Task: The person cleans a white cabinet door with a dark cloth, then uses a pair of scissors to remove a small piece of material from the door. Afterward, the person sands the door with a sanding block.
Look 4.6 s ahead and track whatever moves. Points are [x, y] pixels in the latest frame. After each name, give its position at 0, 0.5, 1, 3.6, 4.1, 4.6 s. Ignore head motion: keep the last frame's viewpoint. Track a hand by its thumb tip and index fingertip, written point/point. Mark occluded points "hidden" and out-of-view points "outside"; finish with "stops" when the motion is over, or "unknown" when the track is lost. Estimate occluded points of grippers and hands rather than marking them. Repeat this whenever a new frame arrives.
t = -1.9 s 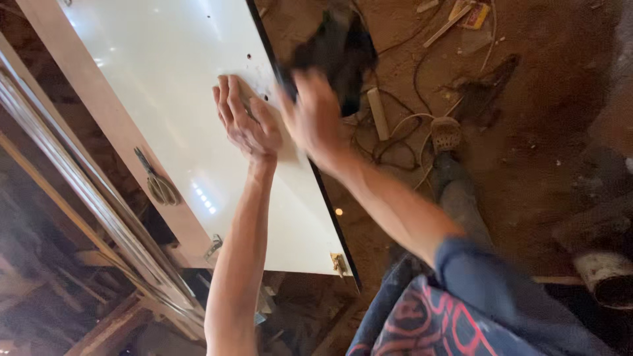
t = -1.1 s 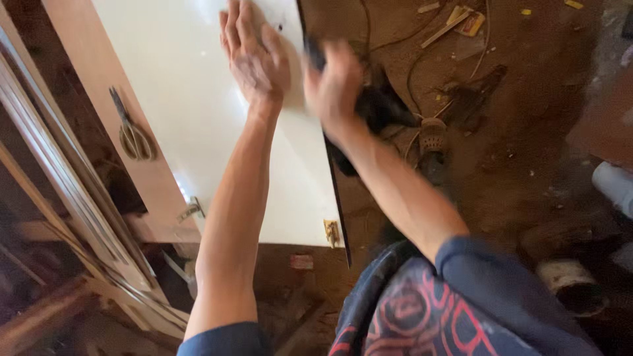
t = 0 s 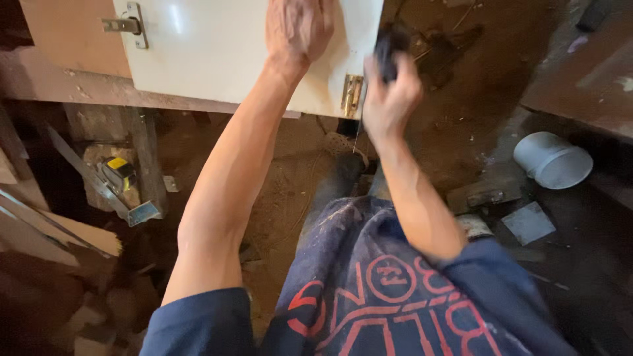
dark cloth: [390, 49] [344, 122] [361, 93] [404, 117] [460, 68] hidden
right hand: [371, 47]/[377, 55] [359, 105]/[365, 107] [358, 127]/[361, 128] [372, 122]/[373, 116] [548, 34]/[559, 23] unknown

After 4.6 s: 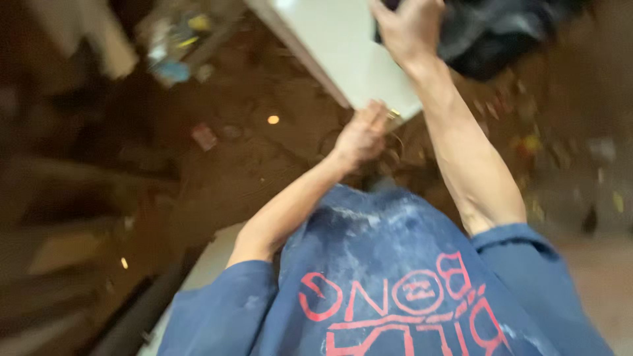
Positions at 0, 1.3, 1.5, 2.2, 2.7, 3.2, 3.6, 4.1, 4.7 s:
scissors with tan handles: hidden hidden hidden outside [348, 119] [391, 139] [421, 135] [420, 167] [438, 122]
left hand: [376, 140]/[387, 119] [238, 127]/[243, 129] [226, 119]/[232, 125] [263, 97]/[269, 100] [319, 108]/[325, 95] [362, 125]/[384, 119] [370, 154]/[360, 146] [365, 148]/[353, 139] [398, 135]/[398, 130]

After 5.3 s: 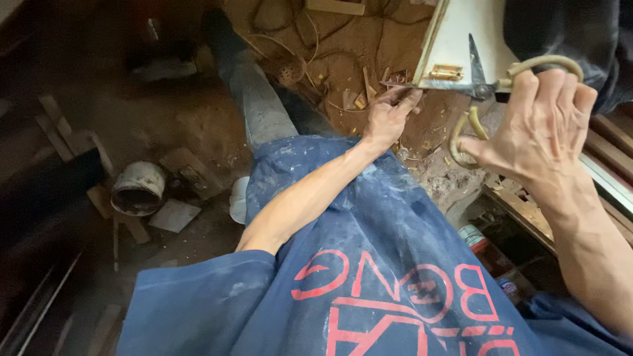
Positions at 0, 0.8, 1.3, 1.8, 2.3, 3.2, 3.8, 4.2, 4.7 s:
scissors with tan handles: [493, 93] [489, 52] [505, 109] [466, 82] [447, 80] [443, 78] [444, 73] [452, 63] [451, 66]
left hand: [420, 94]/[423, 89] [456, 1]/[446, 29] [370, 89]/[366, 75] [419, 74]/[420, 63] [416, 78]/[423, 71] [416, 82]/[427, 68] [421, 79]/[431, 74] [415, 81]/[425, 72] [415, 83]/[423, 71]
right hand: [469, 136]/[518, 93] [456, 97]/[516, 54] [495, 134]/[540, 96] [474, 119]/[502, 57] [458, 114]/[499, 71] [462, 108]/[497, 74] [459, 103]/[495, 65] [468, 85]/[501, 49] [468, 98]/[490, 32]

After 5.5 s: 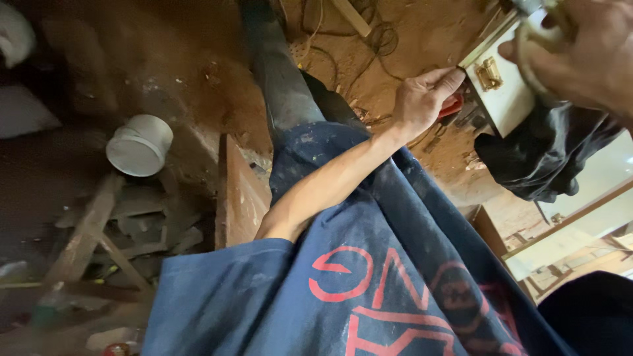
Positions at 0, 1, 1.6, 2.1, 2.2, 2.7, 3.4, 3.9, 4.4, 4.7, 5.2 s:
dark cloth: [544, 150] [544, 150] [544, 150] [544, 150] [544, 150] [544, 150] [548, 87] [533, 139] [525, 145] [531, 125] [609, 139]
scissors with tan handles: [539, 25] [529, 103] outside outside outside outside stops
small piece of black edge banding: hidden [563, 32] outside hidden hidden hidden hidden hidden hidden hidden hidden
left hand: [459, 74]/[460, 69] [563, 3]/outside outside outside outside outside [561, 82]/[572, 83] [550, 90]/[561, 92] [558, 96]/[565, 98] [558, 92]/[566, 94] [604, 42]/[609, 54]
right hand: [492, 66]/[522, 31] [507, 131]/[567, 114] outside outside outside outside/[627, 129] [515, 132]/[509, 147] [514, 151]/[516, 165] [510, 159]/[509, 164] [515, 152]/[518, 167] outside

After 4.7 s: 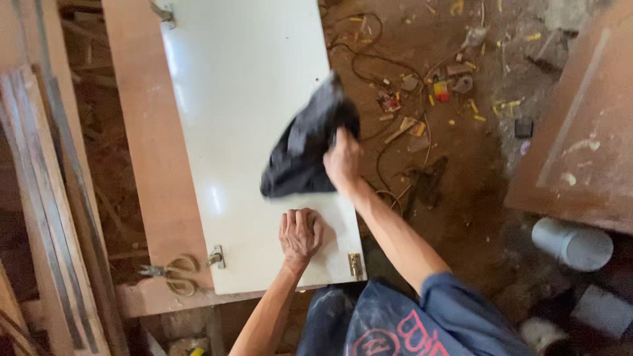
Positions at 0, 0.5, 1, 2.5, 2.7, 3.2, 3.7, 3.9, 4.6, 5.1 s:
dark cloth: [310, 143] [274, 129] [226, 131] stops
left hand: [315, 221]/[309, 213] [299, 260]/[299, 254] [271, 306]/[273, 303] [371, 268]/[365, 249] [367, 261]/[360, 248] [358, 225]/[353, 218] [352, 205]/[355, 182] [341, 192]/[333, 165] [335, 189]/[326, 168] [342, 172]/[332, 161]
right hand: [337, 143]/[339, 123] [274, 140]/[267, 118] [245, 256]/[250, 257] [368, 284]/[372, 267] [366, 286]/[370, 262] [372, 282]/[373, 254] [369, 261]/[370, 236] [357, 238]/[358, 216] [357, 244]/[357, 221] [463, 214]/[466, 218]

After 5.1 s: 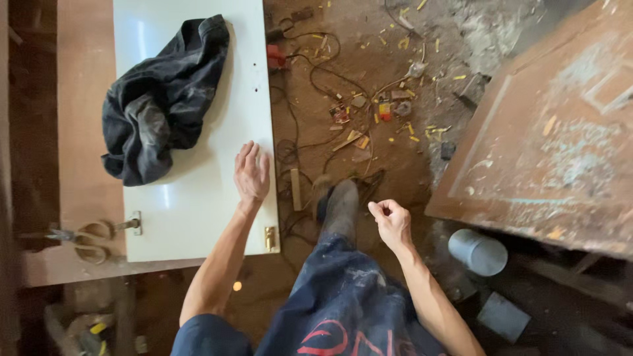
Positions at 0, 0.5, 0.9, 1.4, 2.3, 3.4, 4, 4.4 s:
brown sanding block: hidden hidden hidden hidden [305, 20] [329, 28] outside [331, 63]
left hand: [269, 156]/[261, 145] [355, 68]/[353, 60] [351, 37]/[350, 41] [361, 17]/[359, 22] [316, 45]/[313, 46] [325, 50]/[323, 55] outside/[347, 5] [330, 64]/[327, 70]
right hand: [371, 205]/[374, 210] [418, 96]/[418, 102] [402, 29]/[406, 42] [364, 9]/[366, 15] [311, 22]/[306, 15] [319, 28]/[319, 29] [359, 3]/[355, 6] [335, 55]/[316, 59]

